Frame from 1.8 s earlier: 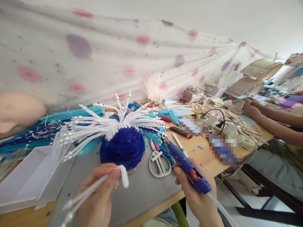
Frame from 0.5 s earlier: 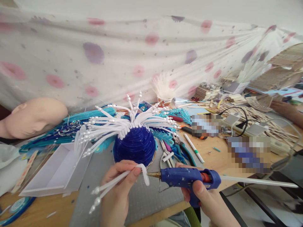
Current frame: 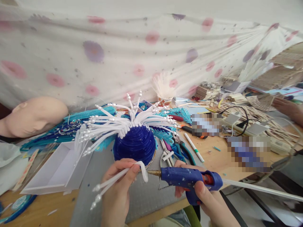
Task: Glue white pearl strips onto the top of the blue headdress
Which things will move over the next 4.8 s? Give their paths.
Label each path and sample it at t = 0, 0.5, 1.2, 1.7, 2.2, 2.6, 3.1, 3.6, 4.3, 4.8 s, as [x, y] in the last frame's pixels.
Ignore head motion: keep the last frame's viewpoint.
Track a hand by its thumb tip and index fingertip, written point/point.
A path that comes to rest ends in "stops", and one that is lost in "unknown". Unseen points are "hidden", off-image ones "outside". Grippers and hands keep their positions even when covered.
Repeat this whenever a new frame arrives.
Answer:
blue hot glue gun: [187, 178] [187, 181] [187, 179] [186, 177] [186, 167] [192, 178] [185, 175] [181, 176] [182, 176] [186, 184]
right hand: [198, 184]/[181, 198] [194, 186]/[183, 195] [196, 185]/[187, 201] [190, 181]/[176, 175] [177, 171]/[175, 179] [173, 176]/[177, 175] [193, 179]/[172, 174] [184, 182]/[173, 167] [186, 181]/[172, 172] [191, 196]/[177, 181]

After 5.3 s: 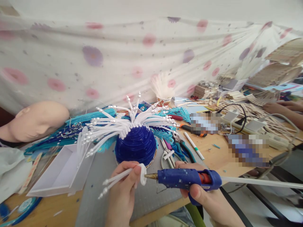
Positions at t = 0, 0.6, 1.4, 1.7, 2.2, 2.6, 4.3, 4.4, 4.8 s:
white pearl-tipped strip: [123, 175] [122, 175] [123, 176] [121, 177] [119, 177] [116, 179] [156, 131] [161, 129] [163, 123]
blue hot glue gun: [185, 178] [182, 171] [187, 179] [189, 182] [193, 188] [218, 147] [213, 142] stops
left hand: [138, 165]/[135, 168] [137, 165]/[133, 169] [139, 166]/[135, 170] [139, 164]/[134, 168] [135, 163]/[133, 168] [132, 166]/[130, 170] [164, 129]/[163, 136] [163, 127]/[162, 133] [157, 125]/[155, 126]
right hand: [191, 190]/[178, 184] [185, 175]/[173, 166] unknown

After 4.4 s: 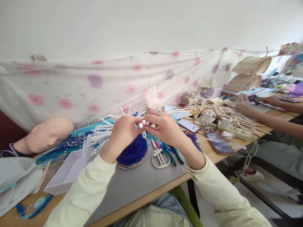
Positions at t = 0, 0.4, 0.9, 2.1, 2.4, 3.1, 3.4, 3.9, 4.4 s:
white pearl-tipped strip: [142, 126] [147, 124] [145, 120] [142, 121] [142, 121] [138, 119] [137, 117] [138, 116] [139, 115]
left hand: [144, 125]/[144, 129] [143, 126]/[143, 127] [137, 121]/[141, 123] [138, 121]/[135, 123] [135, 119]/[133, 122] [133, 119]/[130, 122] [133, 119]/[131, 122] [135, 119]/[131, 122] [136, 118]/[134, 120]
right hand: [142, 124]/[141, 126] [142, 125]/[144, 125] [145, 121]/[144, 122] [140, 122]/[142, 120] [141, 122]/[142, 120] [138, 118]/[137, 117] [137, 119]/[136, 118] [136, 120]/[136, 115] [136, 120]/[137, 119]

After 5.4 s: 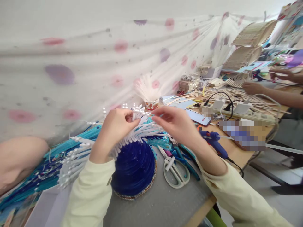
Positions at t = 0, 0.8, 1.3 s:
white pen with green band: hidden [202, 146] [160, 146]
right hand: [152, 118]/[151, 117] [209, 149]/[210, 152] [171, 149]/[171, 152]

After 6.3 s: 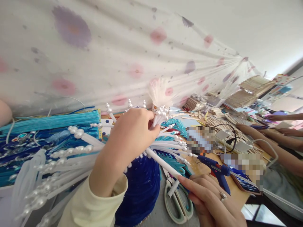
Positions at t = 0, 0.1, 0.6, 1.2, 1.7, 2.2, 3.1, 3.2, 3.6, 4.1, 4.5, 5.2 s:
white pen with green band: hidden [171, 170] [171, 172] [176, 170] [176, 169] [173, 167] [165, 173] [164, 175] [169, 174] [165, 181] [168, 178] [168, 177]

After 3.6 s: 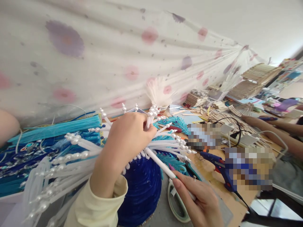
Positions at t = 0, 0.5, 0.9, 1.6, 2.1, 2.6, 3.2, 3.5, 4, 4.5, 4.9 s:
white pen with green band: [169, 173] [166, 180] [168, 177] [168, 176] [168, 171] [167, 175] [220, 177] [204, 153] [165, 136] [170, 132] [174, 127]
right hand: [173, 181]/[166, 174] [173, 190]/[167, 176] [174, 187]/[167, 174] [174, 188]/[168, 173] [173, 180]/[168, 170] [180, 189]/[171, 178] [233, 187]/[225, 180] [238, 136]/[219, 154] [165, 115]/[170, 135] [178, 107]/[180, 129] [173, 107]/[179, 129]

